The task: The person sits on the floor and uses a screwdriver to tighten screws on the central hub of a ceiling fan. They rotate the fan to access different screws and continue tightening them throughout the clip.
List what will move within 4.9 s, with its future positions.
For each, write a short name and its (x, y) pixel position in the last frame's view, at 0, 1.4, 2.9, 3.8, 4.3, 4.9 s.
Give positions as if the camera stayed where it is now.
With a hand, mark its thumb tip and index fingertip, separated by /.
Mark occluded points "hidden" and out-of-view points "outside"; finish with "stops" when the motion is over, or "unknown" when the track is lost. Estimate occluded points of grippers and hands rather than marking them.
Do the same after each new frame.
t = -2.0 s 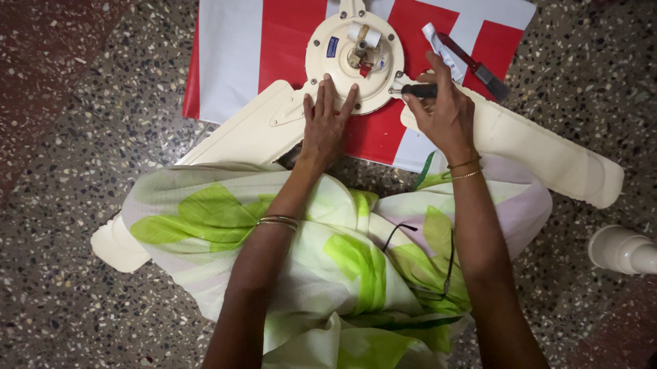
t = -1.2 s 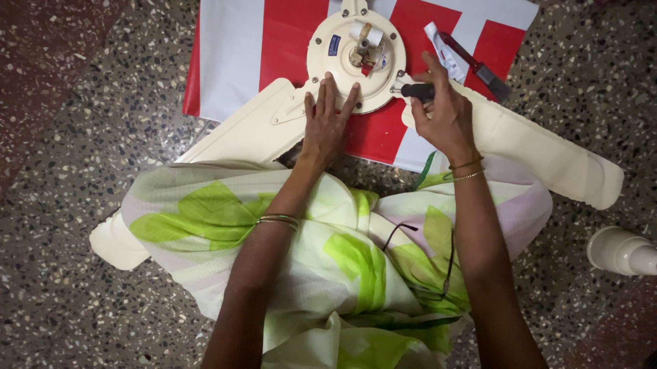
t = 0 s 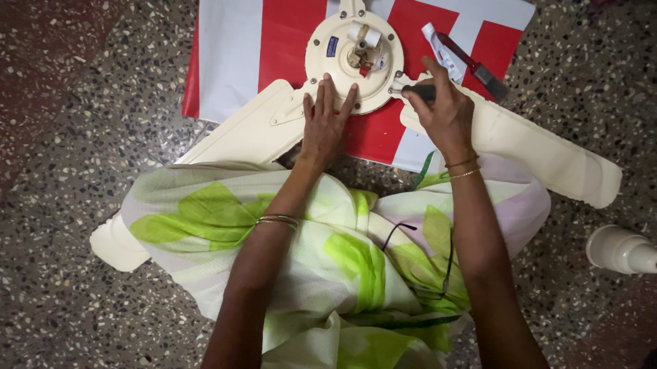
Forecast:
right hand: (405, 93)/(427, 57) (408, 93)/(434, 49) (412, 93)/(426, 66) (409, 90)/(430, 75) (415, 88)/(429, 69) (420, 85)/(430, 63)

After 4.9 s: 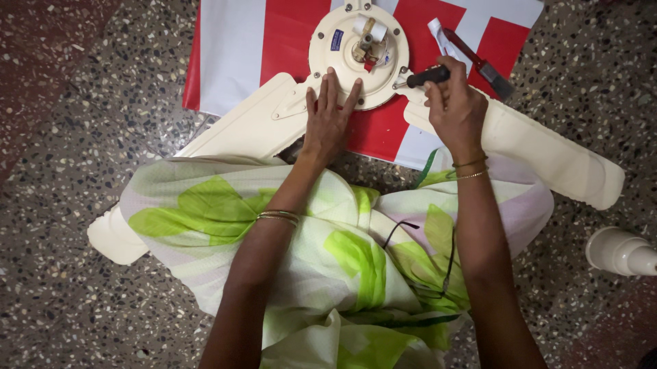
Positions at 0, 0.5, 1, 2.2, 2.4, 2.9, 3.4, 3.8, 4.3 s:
right hand: (427, 83)/(439, 61) (414, 86)/(439, 71) (416, 85)/(437, 70) stops

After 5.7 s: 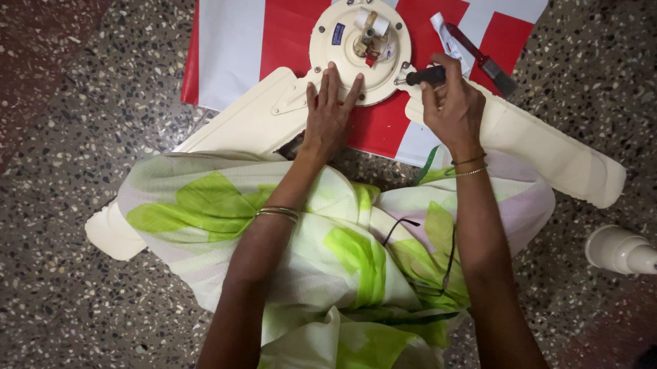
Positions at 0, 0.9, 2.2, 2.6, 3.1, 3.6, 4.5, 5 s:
black-handled screwdriver: (423, 76) (420, 85) (414, 81) (422, 73) (416, 65) (408, 76) (392, 125) (387, 127)
left hand: (342, 116)/(358, 73) (352, 116)/(373, 82) (318, 95)/(300, 71) (356, 111)/(360, 87) (368, 122)/(375, 93) (372, 112)/(375, 87) (380, 131)/(377, 123) (381, 130)/(374, 121)
right hand: (424, 84)/(436, 59) (408, 88)/(438, 80) (409, 86)/(432, 56) (417, 77)/(447, 47) (410, 68)/(439, 39) (402, 79)/(427, 46) (398, 131)/(402, 99) (398, 135)/(402, 107)

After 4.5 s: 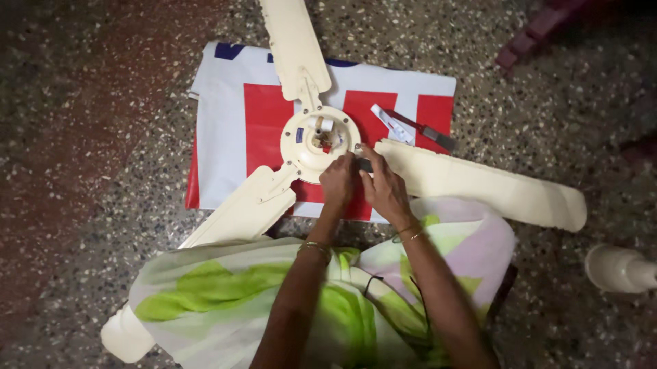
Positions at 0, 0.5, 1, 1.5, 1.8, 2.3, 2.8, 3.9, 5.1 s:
black-handled screwdriver: (362, 164) (357, 166) (358, 165) (359, 157) (362, 153) (368, 144) (371, 142) stops
left hand: (354, 167)/(351, 159) (355, 166)/(350, 158) (353, 163)/(347, 153) (355, 153)/(349, 145) (359, 145)/(355, 138) (359, 142)/(354, 131) (362, 141)/(359, 129) stops
right hand: (363, 172)/(367, 145) (361, 176)/(364, 153) (366, 175)/(369, 156) (364, 170)/(370, 147) (368, 165)/(374, 146) (380, 157)/(387, 138) (386, 156)/(393, 136) (380, 153)/(393, 135) (375, 154)/(396, 130)

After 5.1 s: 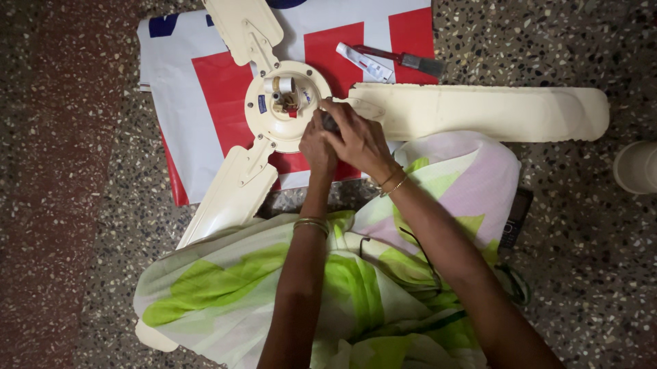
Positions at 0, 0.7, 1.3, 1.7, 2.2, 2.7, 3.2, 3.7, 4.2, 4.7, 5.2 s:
right hand: (327, 133)/(326, 101) (328, 131)/(322, 103) (326, 131)/(326, 102) (327, 133)/(323, 108) (328, 135)/(321, 110) (326, 135)/(325, 115) (325, 131)/(328, 102) stops

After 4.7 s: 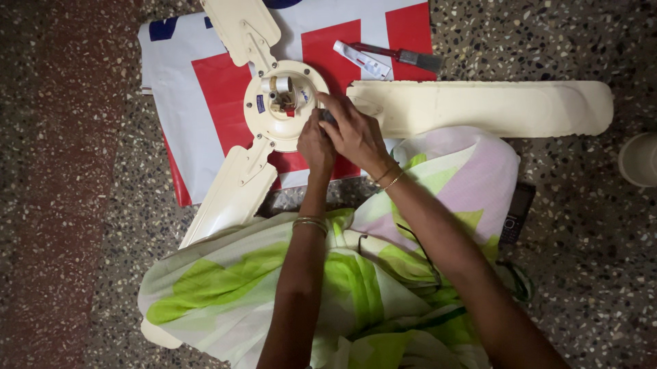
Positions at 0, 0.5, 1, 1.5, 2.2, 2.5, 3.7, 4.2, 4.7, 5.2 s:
black-handled screwdriver: (326, 116) (325, 115) (324, 116) (324, 119) (327, 115) (328, 114) (336, 106) (339, 103) (335, 109) (286, 151)
left hand: (325, 121)/(317, 109) (327, 120)/(320, 111) (329, 121)/(320, 112) (328, 122)/(320, 113) (328, 121)/(322, 117) (328, 122)/(322, 117) (331, 121)/(319, 115) (331, 123)/(322, 116) (333, 127)/(324, 120) (300, 157)/(290, 152)
right hand: (325, 123)/(321, 95) (326, 121)/(322, 98) (323, 124)/(323, 103) (324, 127)/(320, 106) (324, 123)/(326, 104) (324, 122)/(328, 103) (332, 112)/(338, 96) (334, 110)/(342, 93) (331, 117)/(337, 101) (284, 161)/(280, 142)

